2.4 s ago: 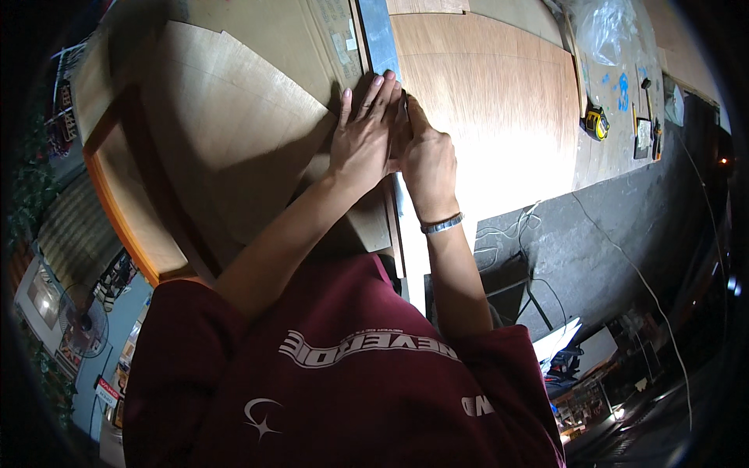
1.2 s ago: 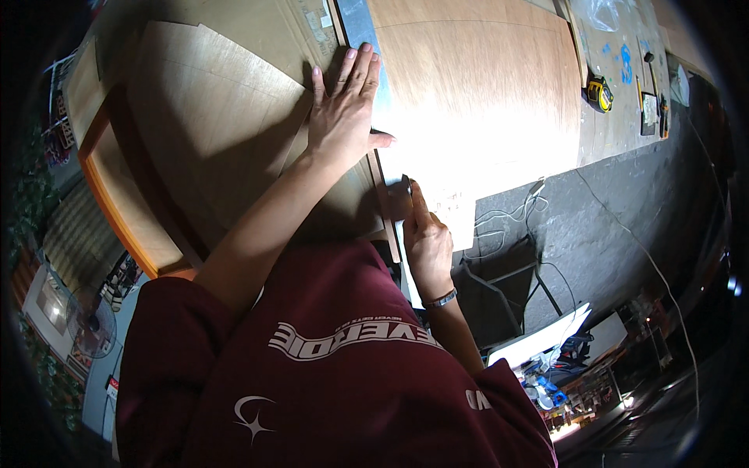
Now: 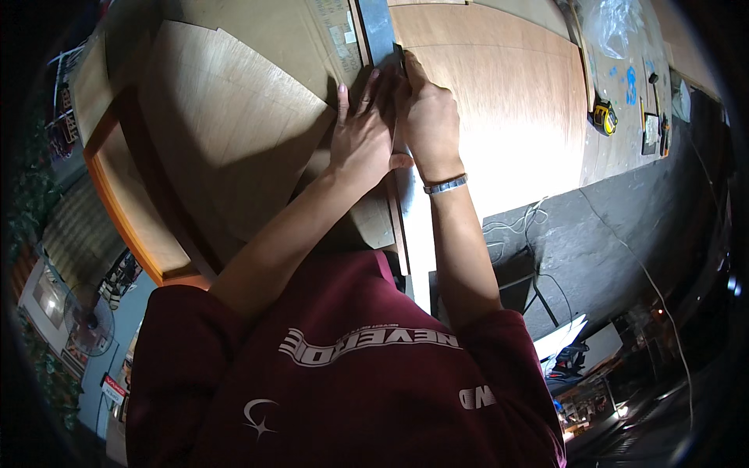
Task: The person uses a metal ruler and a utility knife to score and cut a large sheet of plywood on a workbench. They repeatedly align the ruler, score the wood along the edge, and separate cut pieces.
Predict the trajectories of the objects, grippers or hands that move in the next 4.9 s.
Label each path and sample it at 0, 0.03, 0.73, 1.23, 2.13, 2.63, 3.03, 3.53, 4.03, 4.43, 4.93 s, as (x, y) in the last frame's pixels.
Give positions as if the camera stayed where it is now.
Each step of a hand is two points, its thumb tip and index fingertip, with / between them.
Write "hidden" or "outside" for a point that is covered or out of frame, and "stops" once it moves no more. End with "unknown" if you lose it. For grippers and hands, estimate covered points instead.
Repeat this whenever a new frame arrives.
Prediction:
long metal ruler: (386, 73) (386, 73) (391, 76) (397, 89) (396, 95) (396, 96) (396, 93) (392, 100) (450, 73) (625, 217) (603, 167)
yellow utility knife: (403, 67) (402, 67) (409, 99) (417, 169) (419, 207) (420, 209) (419, 210) (430, 238) (473, 284) (493, 348) (487, 330)
pencil-marked plywood sheet: (497, 99) (497, 99) (497, 99) (497, 99) (497, 99) (497, 99) (497, 99) (497, 99) (497, 99) (489, 109) (421, 89)
left hand: (412, 163)/(398, 80) (411, 164)/(398, 81) (408, 152)/(396, 72) (405, 153)/(394, 69) (401, 149)/(391, 66) (400, 153)/(390, 69) (402, 153)/(388, 67) (393, 148)/(385, 66) (379, 7)/outside (476, 50)/outside (300, 49)/(308, 48)
right hand: (404, 86)/(410, 55) (404, 86)/(409, 56) (409, 113)/(412, 88) (419, 184)/(426, 159) (421, 222)/(428, 195) (420, 223)/(428, 192) (421, 228)/(428, 197) (422, 247)/(437, 236) (456, 279)/(481, 272) (488, 325)/(502, 335) (476, 314)/(491, 319)

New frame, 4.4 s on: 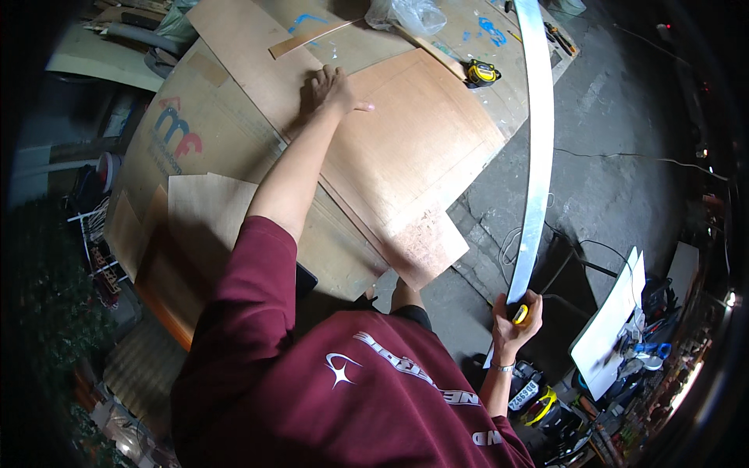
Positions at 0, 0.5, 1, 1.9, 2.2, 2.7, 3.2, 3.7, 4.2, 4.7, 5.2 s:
long metal ruler: (542, 123) (495, 108) (339, 145) (327, 165) (327, 165) (332, 172) (325, 162) (324, 161) (335, 179) (335, 176) (331, 162)
yellow utility knife: (520, 314) (507, 303) (432, 266) (414, 275) (414, 275) (410, 273) (412, 274) (412, 273) (409, 273) (411, 271) (373, 167)
pencil-marked plywood sheet: (404, 140) (345, 157) (385, 137) (390, 151) stops
left hand: (370, 108)/(338, 70) (262, 170)/(268, 168) (329, 184)/(317, 195) (278, 121)/(289, 105) (278, 122)/(290, 106) (270, 118)/(283, 106) (277, 121)/(289, 107) (285, 137)/(293, 108) (355, 202)/(316, 149) (356, 199)/(315, 150) (364, 197)/(321, 150)
right hand: (501, 296)/(520, 297) (487, 295)/(504, 292) (417, 269)/(432, 253) (410, 277)/(412, 242) (413, 276)/(411, 242) (410, 274)/(409, 241) (409, 275)/(410, 243) (410, 275)/(410, 243) (409, 275)/(408, 243) (413, 274)/(410, 241) (373, 180)/(375, 155)

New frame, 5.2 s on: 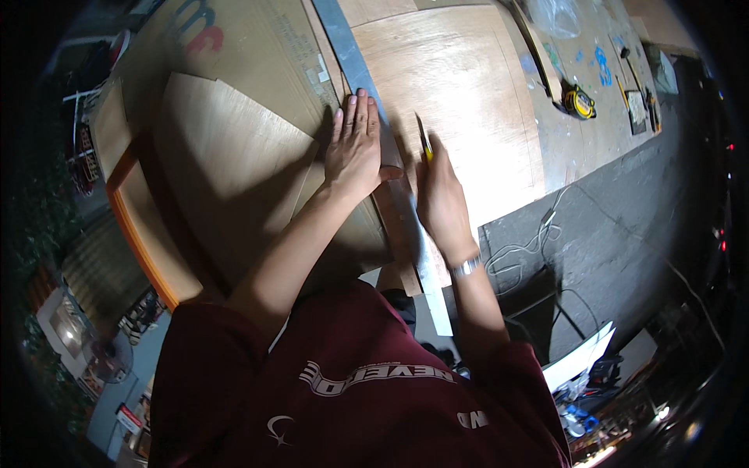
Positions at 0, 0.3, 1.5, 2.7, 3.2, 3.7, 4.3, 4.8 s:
long metal ruler: (374, 117) (372, 103) (384, 122) (386, 131) (377, 115) (379, 116) (384, 127) (383, 130)
yellow utility knife: (427, 149) (383, 70) (407, 159) (441, 182) (376, 70) (377, 77) (412, 183) (424, 231)
right hand: (421, 164)/(435, 135) (390, 87)/(389, 64) (401, 169)/(408, 147) (443, 200)/(447, 164) (380, 82)/(377, 60) (374, 87)/(375, 72) (412, 193)/(416, 170) (427, 243)/(429, 216)

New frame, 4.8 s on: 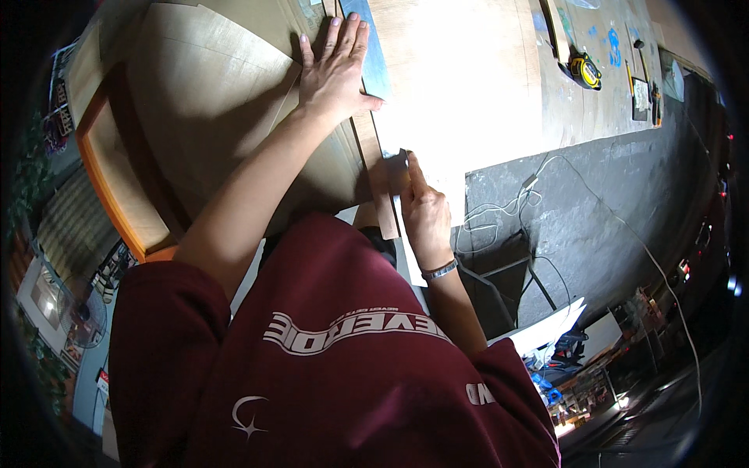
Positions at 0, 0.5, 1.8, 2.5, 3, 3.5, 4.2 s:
long metal ruler: (373, 61) hidden (535, 18) (532, 58) (373, 60) (356, 68) (355, 78)
yellow utility knife: (407, 171) (408, 181) (487, 267) (474, 275) (411, 217) (390, 228) (392, 226)
pencil-marked plywood sheet: (456, 64) (456, 64) (430, 71) (387, 48) (452, 79) stops
right hand: (409, 184)/(414, 156) (410, 194)/(414, 164) (474, 259)/(503, 262) (455, 266)/(485, 265) (398, 219)/(420, 210) (387, 228)/(408, 195) (387, 229)/(406, 187)

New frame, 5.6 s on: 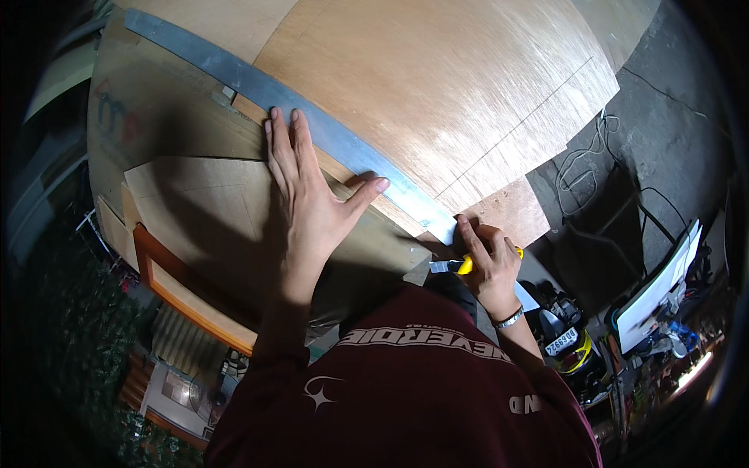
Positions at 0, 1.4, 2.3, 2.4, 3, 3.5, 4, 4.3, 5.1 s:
long metal ruler: (339, 140) (358, 118) (368, 115) (370, 116) (371, 116) (371, 116) (368, 119) (374, 123) (376, 114)
yellow utility knife: (465, 264) (316, 77) (402, 150) (413, 161) (456, 204) (426, 152) (309, 76) (312, 77) (454, 203)
left hand: (380, 179)/(298, 108) (411, 169)/(323, 104) (398, 158)/(318, 100) (400, 161)/(317, 99) unknown
right hand: (465, 264)/(461, 218) (322, 90)/(315, 67) (401, 167)/(390, 127) (410, 173)/(403, 138) (458, 220)/(455, 183) (429, 171)/(410, 132) (315, 90)/(302, 65) (309, 90)/(310, 73) (456, 213)/(451, 182)

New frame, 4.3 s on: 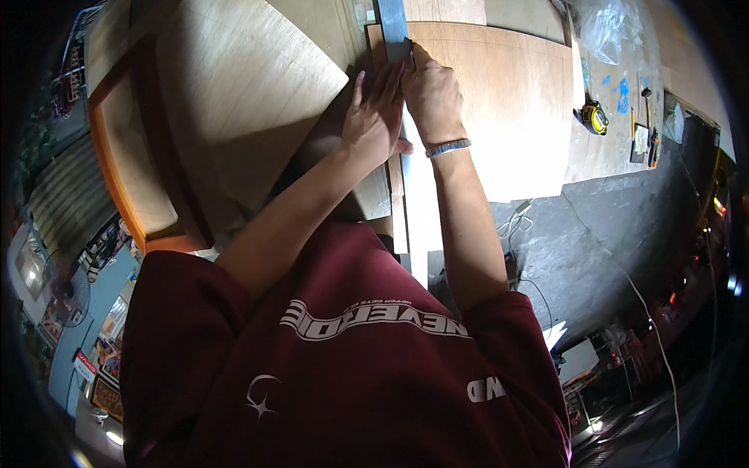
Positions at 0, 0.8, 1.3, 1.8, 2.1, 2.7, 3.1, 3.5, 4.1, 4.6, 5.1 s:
long metal ruler: (406, 111) (404, 106) (396, 108) (413, 76) (517, 56) (540, 59) (558, 63) stops
yellow utility knife: (413, 58) (423, 192) (453, 219) (436, 243) (500, 280) (546, 182) (557, 182) (500, 173) (474, 67) (460, 28) (461, 26)
pencil-marked plywood sheet: (486, 109) (486, 109) (486, 109) (481, 105) (475, 114) (408, 92) (387, 91) (377, 92) stops
left hand: (408, 149)/(403, 73) (401, 144)/(397, 65) (399, 137)/(396, 62) (381, 65)/(363, 59) (372, 52)/(378, 53) (346, 184)/(347, 163) (326, 191)/(330, 172) (326, 189)/(326, 204) (425, 50)/(421, 19) (432, 58)/(419, 32) (432, 60)/(420, 34)
right hand: (407, 64)/(412, 54) (422, 199)/(429, 179) (439, 223)/(452, 206) (421, 246)/(443, 239) (484, 269)/(505, 267) (533, 179)/(549, 177) (550, 184)/(549, 182) (493, 177)/(495, 166) (468, 50)/(476, 50) (455, 25)/(463, 32) (456, 27)/(463, 32)

